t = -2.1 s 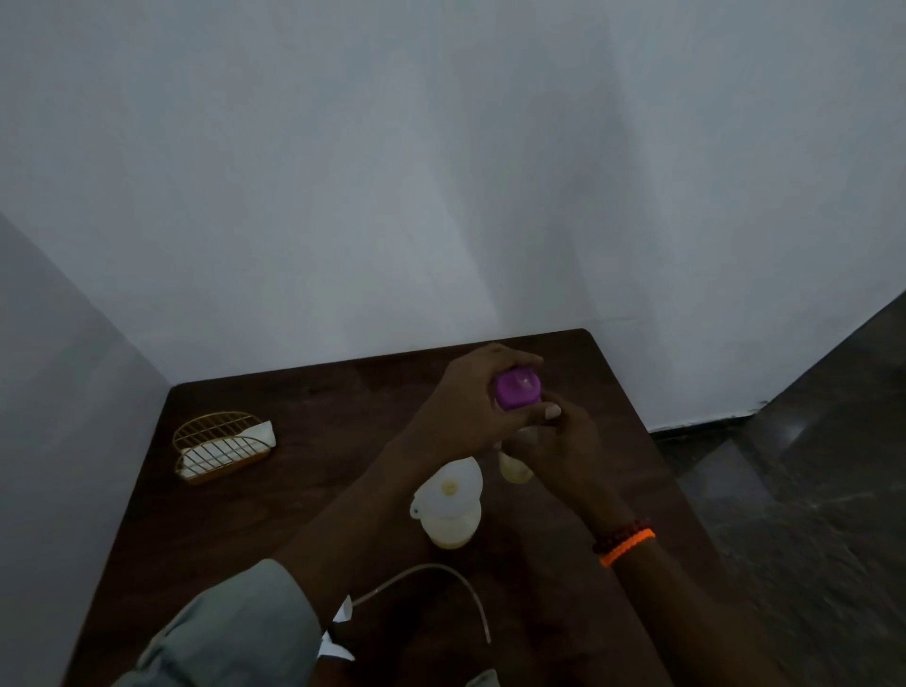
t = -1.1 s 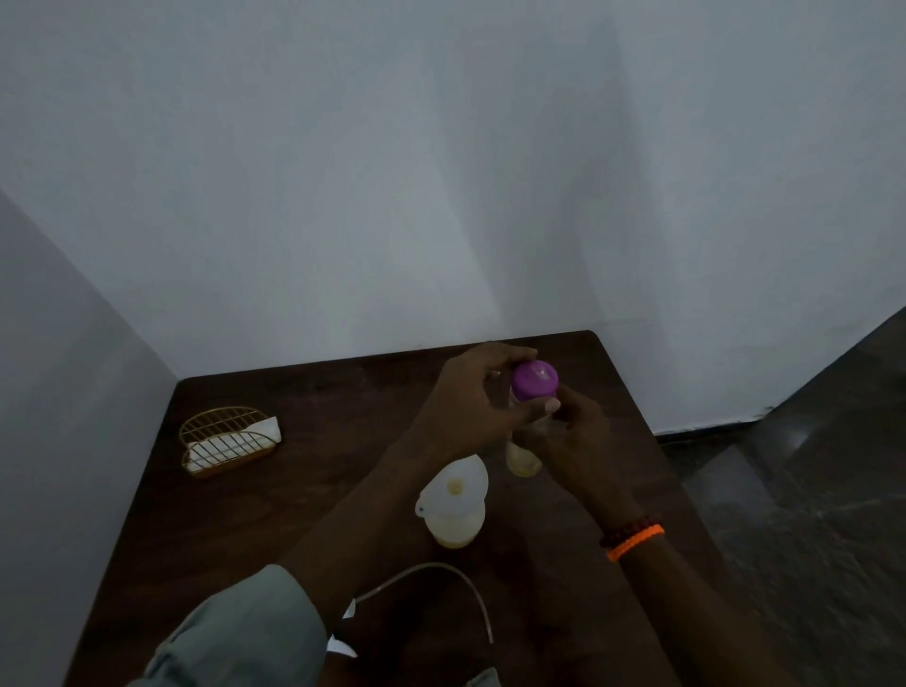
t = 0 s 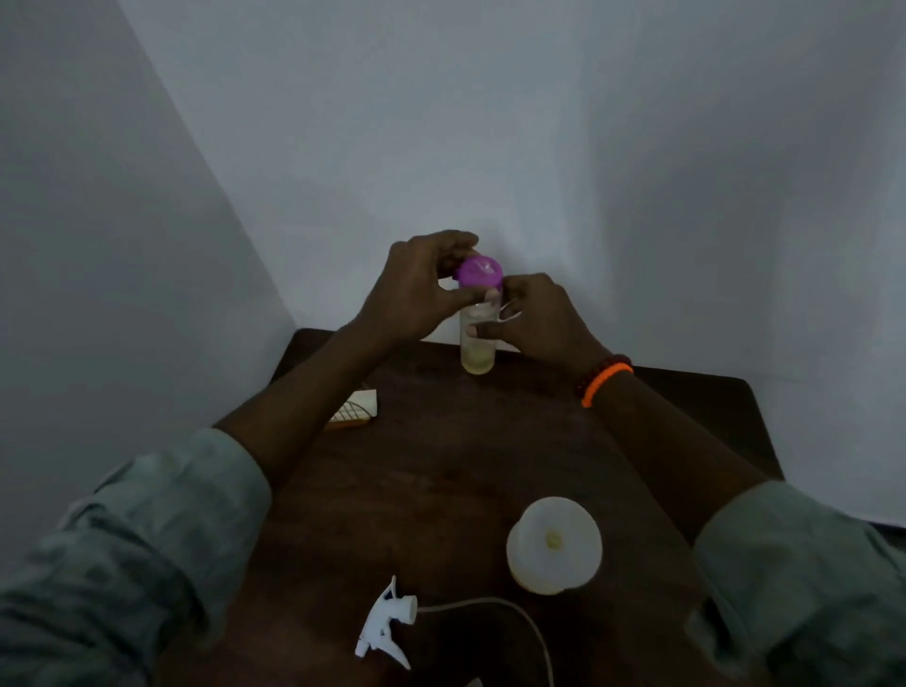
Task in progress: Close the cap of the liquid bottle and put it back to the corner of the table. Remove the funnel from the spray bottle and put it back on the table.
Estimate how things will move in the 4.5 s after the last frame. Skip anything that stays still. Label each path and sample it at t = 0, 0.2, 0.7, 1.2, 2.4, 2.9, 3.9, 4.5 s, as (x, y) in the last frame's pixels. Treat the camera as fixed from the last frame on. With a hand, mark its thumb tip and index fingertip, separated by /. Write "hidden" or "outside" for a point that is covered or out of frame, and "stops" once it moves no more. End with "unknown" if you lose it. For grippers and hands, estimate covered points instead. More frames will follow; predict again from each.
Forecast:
clear bottle with purple cap: (478, 319) (453, 319) (444, 324) stops
white funnel: (558, 543) (558, 543) (558, 543) (558, 543) (558, 533) (563, 535) (559, 489) (500, 370)
left hand: (491, 295)/(472, 238) (465, 289)/(443, 230) (455, 297)/(436, 253) (446, 297)/(429, 263) (517, 531)/(523, 526) (522, 522)/(532, 519) (516, 479)/(526, 475) (471, 377)/(472, 369)
right hand: (469, 327)/(484, 302) (444, 324)/(464, 305) (438, 325)/(457, 312) (447, 323)/(483, 308) (603, 537)/(589, 534) (609, 534)/(593, 536) (603, 484)/(587, 480) (528, 366)/(522, 358)

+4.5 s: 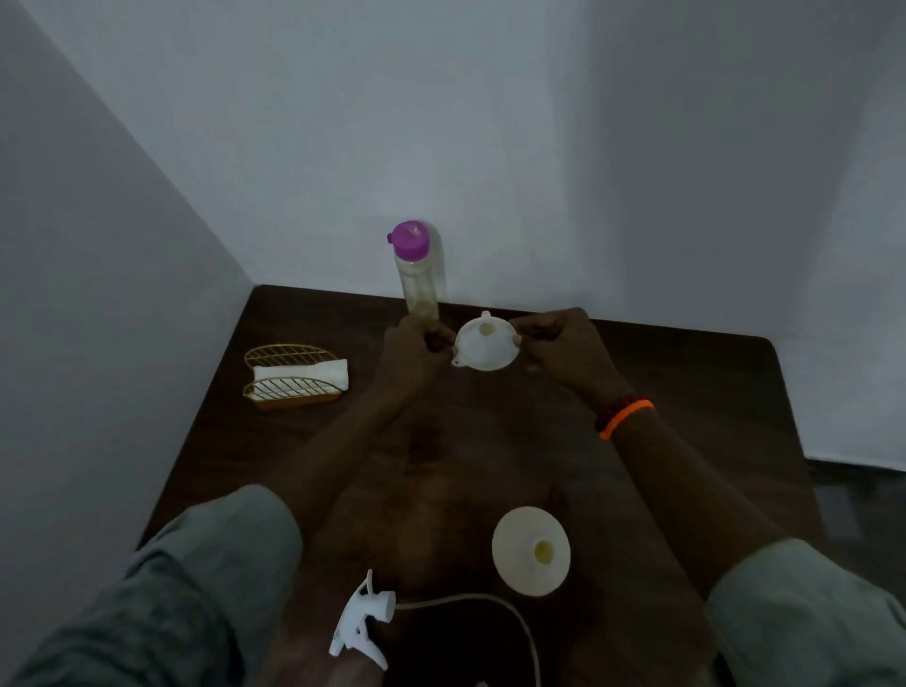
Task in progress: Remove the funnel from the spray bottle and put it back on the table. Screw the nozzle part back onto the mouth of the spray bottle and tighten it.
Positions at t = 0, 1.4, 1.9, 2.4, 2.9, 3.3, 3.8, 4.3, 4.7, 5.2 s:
white spray nozzle with tube: (362, 618) (362, 618) (375, 599) (374, 602) (346, 539) (344, 560) (414, 573) (539, 540) (550, 534) (550, 528)
left hand: (451, 351)/(452, 340) (378, 563)/(370, 541) (386, 634)/(368, 607) (377, 625)/(359, 604) (320, 602)/(303, 565) (321, 635)/(310, 594) (421, 653)/(421, 610) (552, 587)/(565, 549) (564, 575)/(574, 545) (555, 573)/(566, 531)
right hand: (519, 339)/(511, 327) (578, 582)/(581, 593) outside outside (547, 556)/(548, 565) (542, 561)/(550, 552) (525, 583)/(546, 537) (522, 574)/(551, 544) (532, 573)/(557, 562) (535, 569)/(558, 547)

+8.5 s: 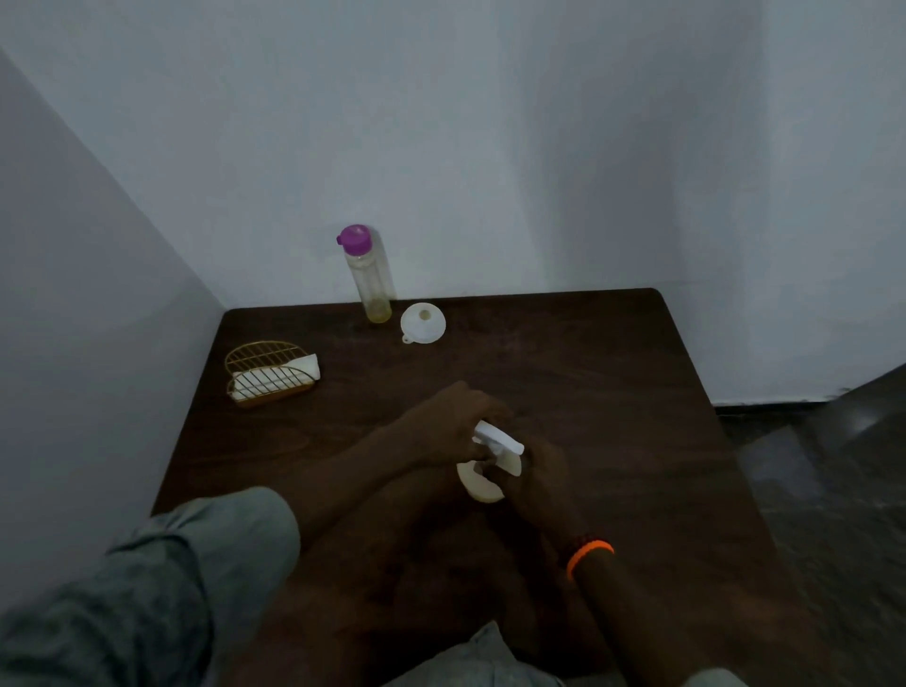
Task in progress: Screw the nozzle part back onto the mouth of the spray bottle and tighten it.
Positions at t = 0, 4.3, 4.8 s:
white spray nozzle with tube: (497, 439) (494, 274) (487, 253)
translucent spray bottle: (486, 477) (500, 331) (486, 299)
right hand: (476, 466)/(494, 443) (489, 301)/(491, 288) (483, 276)/(480, 261)

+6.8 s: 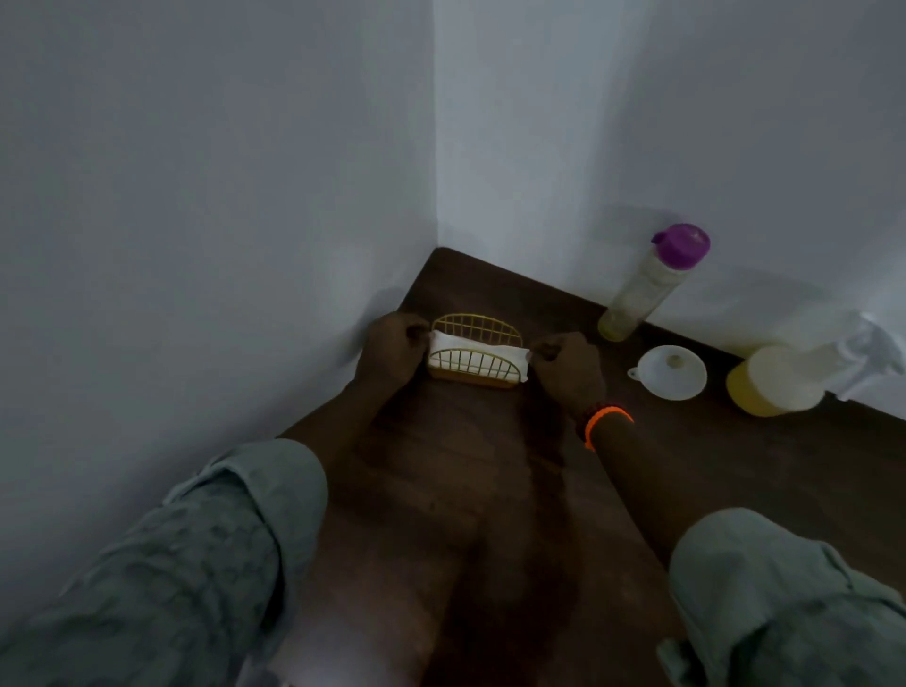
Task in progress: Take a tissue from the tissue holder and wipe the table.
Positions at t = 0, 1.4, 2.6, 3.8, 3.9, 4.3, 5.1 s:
white folded tissue: (478, 357) (481, 358) (481, 358) (680, 527) (695, 528) (671, 579) (571, 537)
left hand: (428, 332)/(426, 327) (439, 343)/(433, 335) (428, 356)/(428, 343) (625, 486)/(621, 481) (644, 492)/(642, 490) (620, 585)/(620, 574) (511, 541)/(506, 487)
right hand: (536, 353)/(533, 352) (532, 354)/(527, 351) (535, 359)/(531, 359) (771, 538)/(774, 552) (778, 542)/(773, 544) (735, 617)/(732, 604) (524, 584)/(558, 516)

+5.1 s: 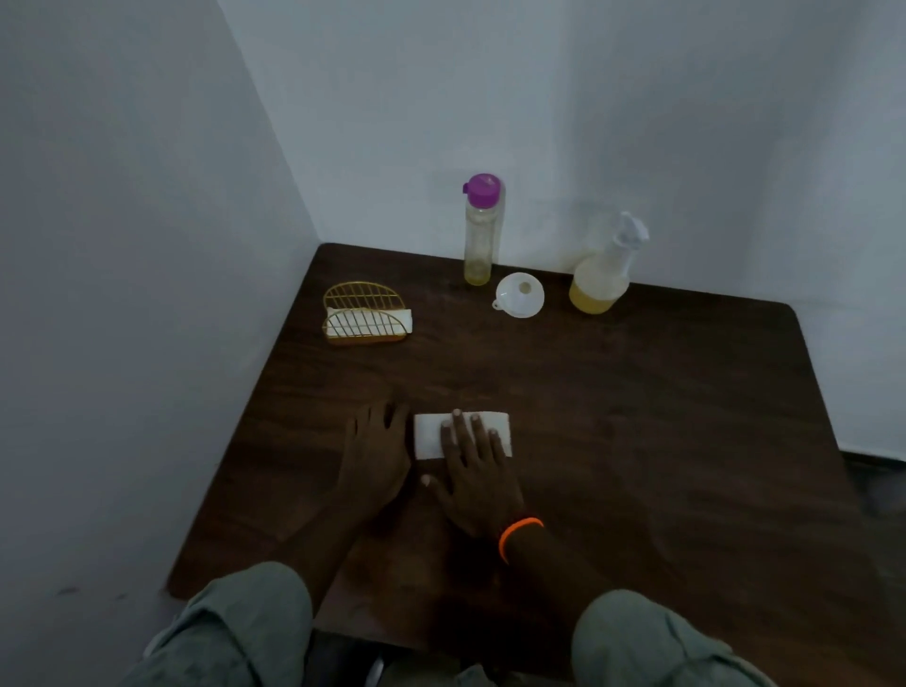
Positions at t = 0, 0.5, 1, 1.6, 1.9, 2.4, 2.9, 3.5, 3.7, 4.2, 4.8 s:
white folded tissue: (462, 435) (554, 452) (560, 481) (462, 518) (595, 538) (577, 555) (429, 579) (651, 657) (616, 649) (445, 626) (617, 684)
left hand: (414, 450)/(405, 412) (448, 451)/(443, 423) (438, 469)/(435, 438) (420, 509)/(412, 471) (470, 499)/(467, 463) (442, 512)/(435, 483) (382, 544)/(370, 502) (493, 537)/(497, 488) (468, 547)/(470, 504) (413, 623)/(380, 553) (567, 671)/(570, 608)
right hand: (427, 477)/(449, 422) (522, 489)/(544, 436) (509, 507)/(548, 457) (431, 578)/(438, 510) (557, 574)/(583, 515) (517, 592)/(560, 532) (385, 672)/(396, 582) outside/(634, 624) outside/(595, 613) outside/(418, 622) outside/(576, 659)

